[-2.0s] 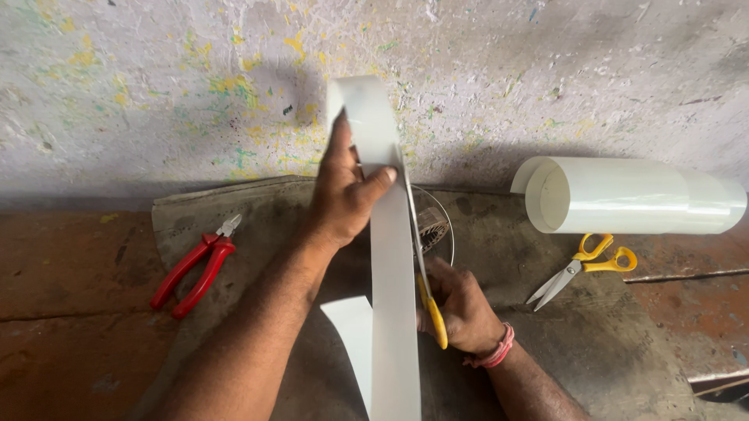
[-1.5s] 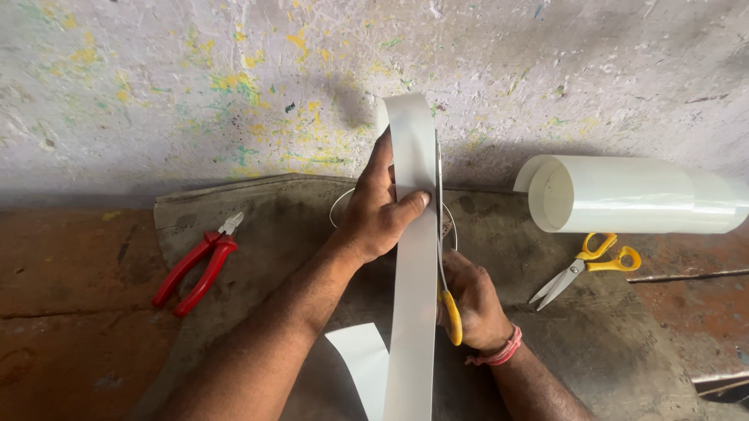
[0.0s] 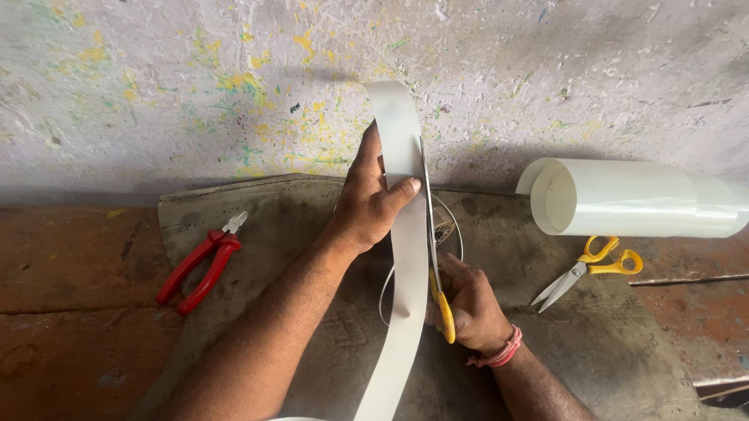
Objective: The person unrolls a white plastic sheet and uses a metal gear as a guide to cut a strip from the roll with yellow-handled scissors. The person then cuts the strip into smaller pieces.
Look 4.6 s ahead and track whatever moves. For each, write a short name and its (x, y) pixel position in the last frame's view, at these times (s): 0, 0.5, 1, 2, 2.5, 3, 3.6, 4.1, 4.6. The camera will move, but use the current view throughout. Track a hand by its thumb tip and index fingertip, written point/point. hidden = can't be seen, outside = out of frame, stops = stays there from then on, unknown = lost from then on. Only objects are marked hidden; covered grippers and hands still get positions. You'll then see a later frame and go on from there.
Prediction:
long white plastic strip: (410, 263) (402, 265) (417, 261) (412, 261) (427, 266) (418, 266) (424, 286) stops
large yellow-handled scissors: (434, 263) (438, 262) (435, 270) (437, 263) (448, 263) (437, 263) (440, 267) (441, 265) (449, 259)
left hand: (412, 186)/(394, 114) (425, 202)/(416, 132) (398, 173)/(380, 115) (412, 187)/(392, 120) (426, 203)/(413, 132) (422, 184)/(401, 118) (421, 191)/(405, 127) (423, 192)/(409, 127) (436, 203)/(425, 137)
right hand: (441, 317)/(415, 261) (419, 315)/(417, 261) (420, 321)/(411, 272) (417, 316)/(415, 268) (423, 310)/(425, 257) (417, 317)/(419, 267) (419, 317)/(420, 267) (418, 314)/(421, 266) (420, 306)/(425, 255)

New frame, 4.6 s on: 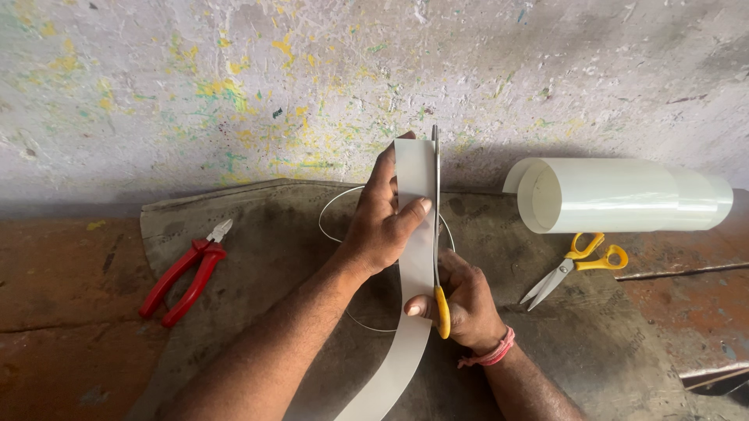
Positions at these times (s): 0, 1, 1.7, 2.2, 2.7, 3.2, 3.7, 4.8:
long white plastic strip: (417, 287) (340, 291) (338, 293) (349, 296) (356, 298) (299, 316) (312, 308) (305, 319)
large yellow-handled scissors: (437, 260) (495, 220) (555, 200) (517, 220) (477, 242) (459, 249) (450, 251) (446, 249)
thin curled plastic offcut: (453, 246) (408, 333) (437, 338) hidden hidden hidden hidden hidden
left hand: (422, 205)/(409, 138) (363, 184)/(357, 141) (365, 186)/(361, 146) (371, 192)/(375, 179) (389, 203)/(398, 187) (402, 189)/(406, 187) (410, 195)/(410, 199) (406, 195)/(408, 198)
right hand: (409, 309)/(413, 257) (473, 246)/(496, 226) (543, 205)/(545, 191) unknown

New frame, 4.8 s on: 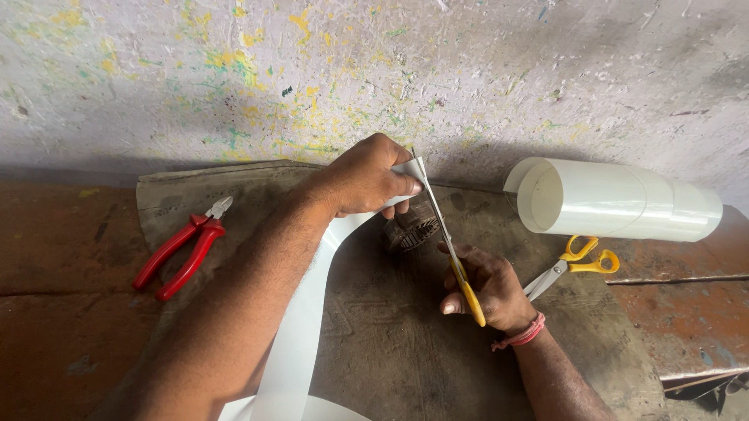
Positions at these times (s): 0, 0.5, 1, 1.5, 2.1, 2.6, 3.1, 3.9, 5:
long white plastic strip: (304, 306) (305, 306) (305, 307) (293, 318) (286, 329) (287, 330) (422, 343) (468, 231) (460, 237)
large yellow-handled scissors: (448, 246) (448, 246) (449, 247) (471, 237) (472, 238) (474, 240) (469, 247) (498, 216) (531, 356)
left hand: (416, 187)/(416, 190) (419, 189)/(417, 194) (420, 189)/(416, 193) (399, 212)/(404, 214) (388, 234)/(375, 238) (399, 229)/(391, 233) (438, 199)/(422, 210) (335, 151)/(336, 146) (277, 112)/(281, 88)
right hand: (443, 309)/(440, 248) (443, 311)/(441, 251) (443, 309)/(443, 255) (455, 283)/(458, 239) (457, 280)/(460, 240) (457, 282)/(462, 238) (418, 282)/(446, 240) (507, 227)/(496, 211) (559, 371)/(526, 374)

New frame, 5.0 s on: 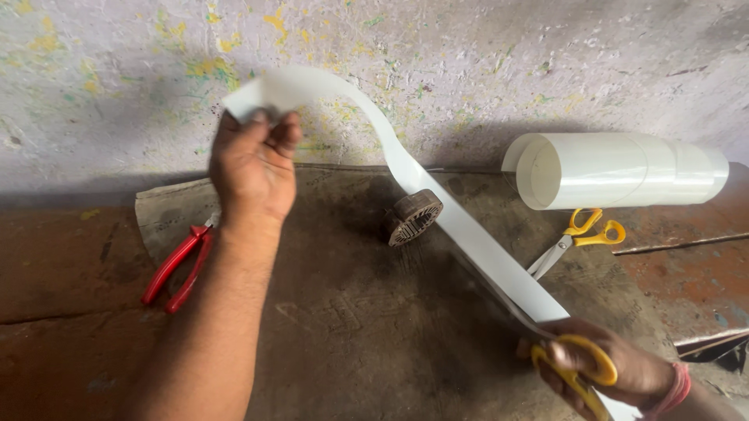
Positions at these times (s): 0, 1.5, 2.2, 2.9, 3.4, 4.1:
long white plastic strip: (451, 220) (483, 215) (494, 197) (479, 155) stops
large yellow-handled scissors: (532, 331) (615, 257) (412, 283) (399, 247) stops
left hand: (257, 114)/(259, 90) (288, 150)/(295, 152) (340, 150)/(338, 151) (374, 166)/(369, 169) stops
right hand: (560, 343)/(530, 349) (611, 286)/(600, 272) (430, 331)/(396, 301) (390, 297)/(383, 246) stops

